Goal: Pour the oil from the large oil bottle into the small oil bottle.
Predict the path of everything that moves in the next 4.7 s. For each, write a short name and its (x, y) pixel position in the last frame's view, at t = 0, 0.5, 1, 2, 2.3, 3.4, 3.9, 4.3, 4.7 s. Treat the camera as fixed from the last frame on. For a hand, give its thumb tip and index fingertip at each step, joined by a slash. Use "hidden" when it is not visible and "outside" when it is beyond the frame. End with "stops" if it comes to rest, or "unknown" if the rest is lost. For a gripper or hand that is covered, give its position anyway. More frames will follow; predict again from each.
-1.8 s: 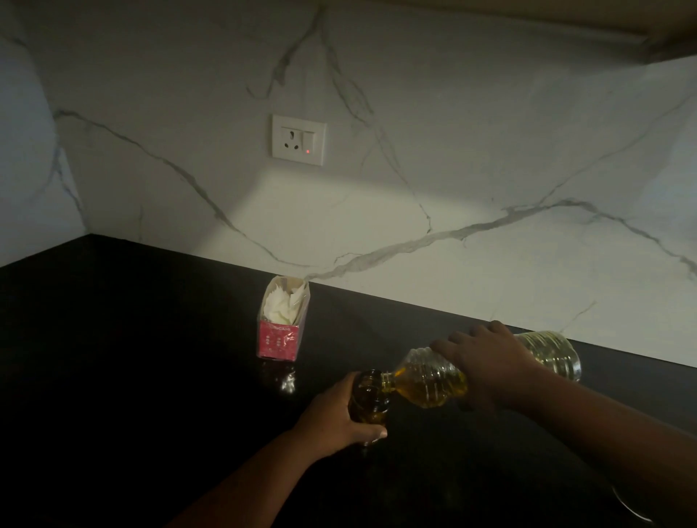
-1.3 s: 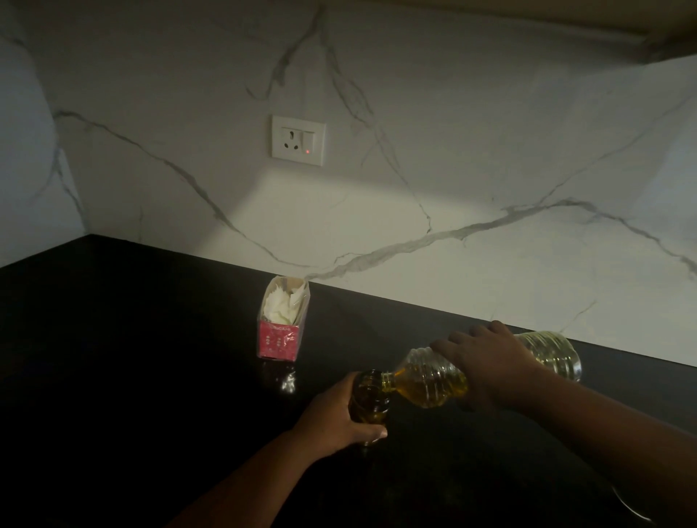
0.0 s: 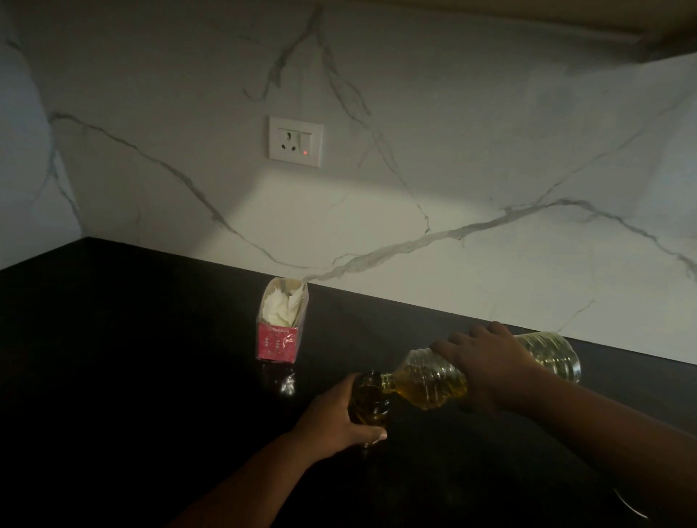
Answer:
large clear plastic oil bottle: (482, 369) (483, 371) (483, 369) (484, 369) (484, 370) (485, 371) (485, 369) (485, 371) (484, 386)
right hand: (452, 401)/(428, 342) (452, 404)/(429, 344) (455, 401)/(429, 344) (456, 402)/(428, 342) (456, 400)/(429, 340) (455, 405)/(429, 343) (455, 399)/(428, 341) (453, 405)/(430, 343) (447, 418)/(433, 351)

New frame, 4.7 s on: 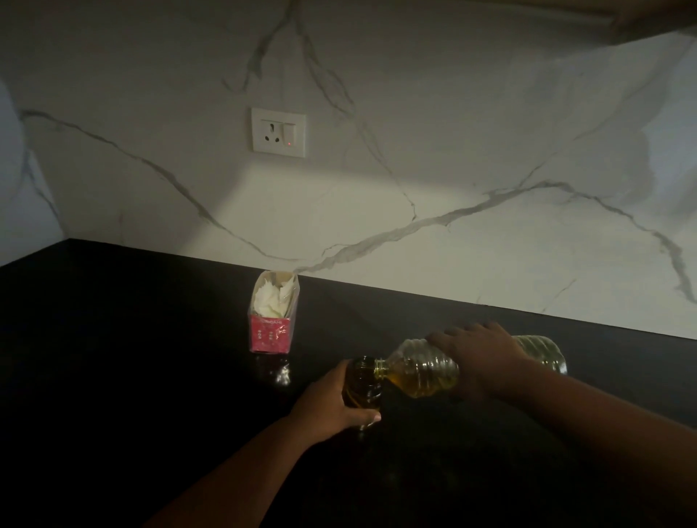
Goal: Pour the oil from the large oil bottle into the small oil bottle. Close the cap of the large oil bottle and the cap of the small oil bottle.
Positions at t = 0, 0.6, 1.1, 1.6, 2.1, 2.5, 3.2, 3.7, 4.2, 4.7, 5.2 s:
large clear plastic oil bottle: (473, 365) (462, 390) (465, 376) (509, 392) (522, 386) (528, 385) (534, 386) (533, 385) (529, 385) (522, 379) (521, 380)
red bottle cap: (664, 517) (664, 517) (664, 517) (664, 517) (662, 515) (660, 513) (658, 431) (587, 291) (570, 310) (556, 307) (553, 305)
left hand: (381, 418)/(365, 363) (383, 422)/(370, 367) (383, 425)/(368, 365) (397, 390)/(361, 332) (558, 423)/(488, 347) (557, 405)/(504, 352) (562, 407)/(510, 355) (567, 407)/(502, 350) (568, 402)/(498, 344) (559, 399)/(497, 346) (559, 399)/(494, 345)
right hand: (439, 397)/(423, 335) (433, 409)/(430, 365) (440, 384)/(456, 334) (486, 406)/(509, 359) (582, 427)/(589, 399) (642, 507)/(649, 492) (633, 417)/(633, 408) (567, 290)/(574, 279) (565, 309)/(548, 296) (542, 308)/(540, 287) (519, 303)/(559, 300)

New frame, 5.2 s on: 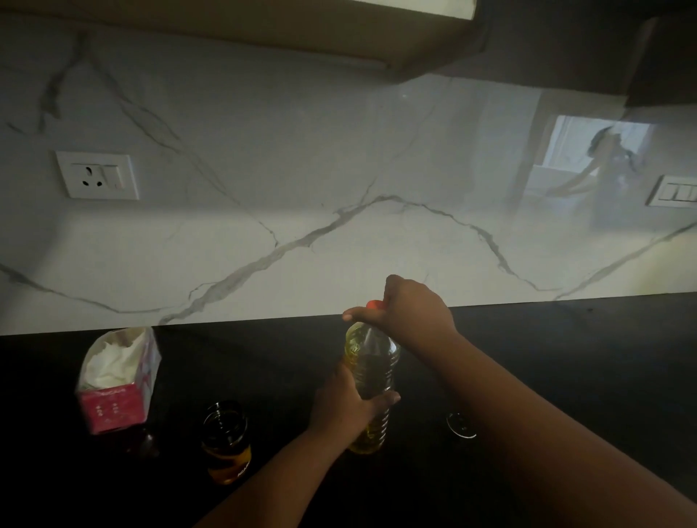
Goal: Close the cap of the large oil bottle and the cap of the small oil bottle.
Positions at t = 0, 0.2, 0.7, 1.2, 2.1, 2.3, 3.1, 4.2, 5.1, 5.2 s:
black cap of the small bottle: (462, 425) (462, 425) (462, 425) (462, 425) (453, 407) (434, 409) (219, 397) (217, 411) (216, 416) (221, 418)
left hand: (400, 389)/(351, 352) (400, 389)/(352, 352) (400, 388)/(352, 353) (401, 396)/(352, 356) (411, 414)/(339, 361) (377, 417)/(320, 380) (248, 448)/(224, 410) (246, 448)/(224, 410) (240, 450)/(206, 411) (226, 453)/(187, 410)
right hand: (342, 313)/(383, 301) (349, 293)/(369, 279) (348, 311)/(372, 304) (453, 390)/(454, 382) (454, 393)/(441, 410) (435, 388)/(415, 419) (215, 402)/(216, 381) (214, 420)/(223, 401) (167, 396)/(230, 397) (164, 397)/(219, 389)

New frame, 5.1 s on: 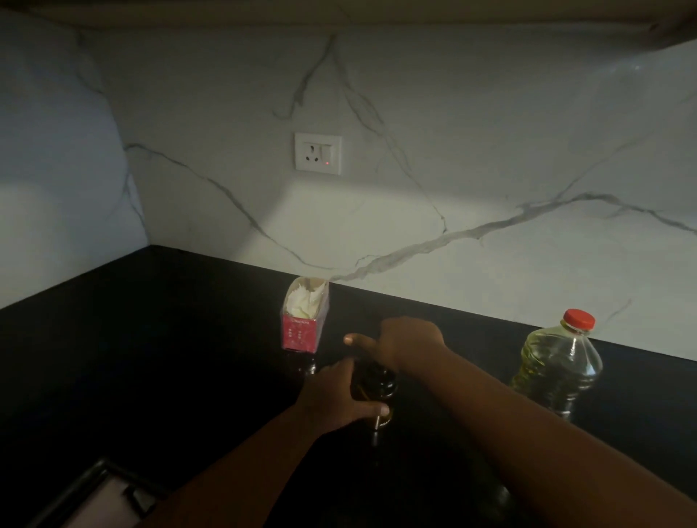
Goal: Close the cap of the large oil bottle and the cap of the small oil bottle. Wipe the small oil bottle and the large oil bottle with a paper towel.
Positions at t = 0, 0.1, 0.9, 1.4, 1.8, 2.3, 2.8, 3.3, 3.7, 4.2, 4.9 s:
white paper towel: hidden hidden hidden hidden (301, 294) (306, 290) (308, 288) (324, 268) (355, 255) (415, 371) (401, 391)
left hand: (389, 406)/(363, 362) (378, 403)/(350, 355) (308, 310)/(294, 277) (311, 317)/(302, 284) (316, 312)/(301, 287) (316, 310)/(303, 286) (317, 312)/(310, 292) (317, 311)/(305, 314) (317, 304)/(305, 278) (368, 396)/(379, 352) (391, 386)/(382, 364)
right hand: (345, 337)/(388, 357) (342, 338)/(379, 347) (306, 298)/(309, 297) (304, 308)/(311, 305) (306, 287)/(307, 291) (320, 288)/(321, 285) (305, 297)/(319, 295) (326, 271)/(330, 284) (359, 260)/(356, 252) (426, 381)/(417, 375) (404, 396)/(398, 378)

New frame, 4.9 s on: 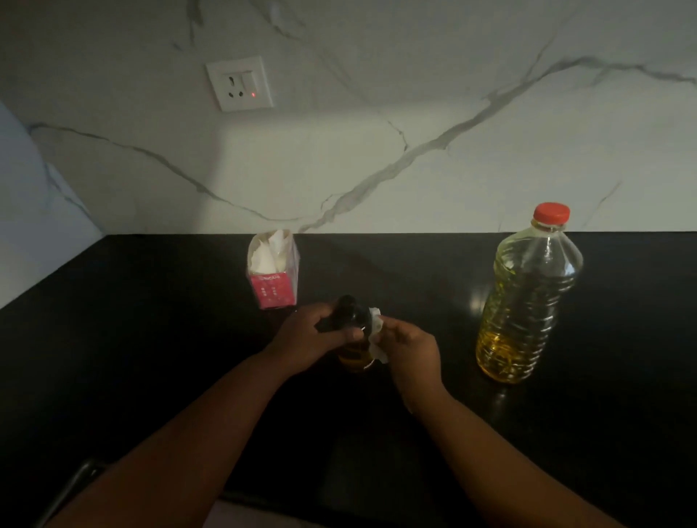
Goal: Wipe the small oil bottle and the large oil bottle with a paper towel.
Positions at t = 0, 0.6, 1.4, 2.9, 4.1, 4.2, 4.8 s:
small dark glass oil bottle: (354, 340) (359, 339) (355, 341) (350, 338) (318, 340) (314, 340) (320, 343)
white paper towel: (376, 333) (374, 330) (374, 317) hidden (342, 361) (342, 357) (332, 364)
right hand: (380, 338)/(370, 322) (369, 342)/(357, 339) (376, 304)/(351, 311) (364, 273)/(327, 312) (341, 365)/(354, 358) (345, 366)/(352, 357) (325, 397)/(325, 371)

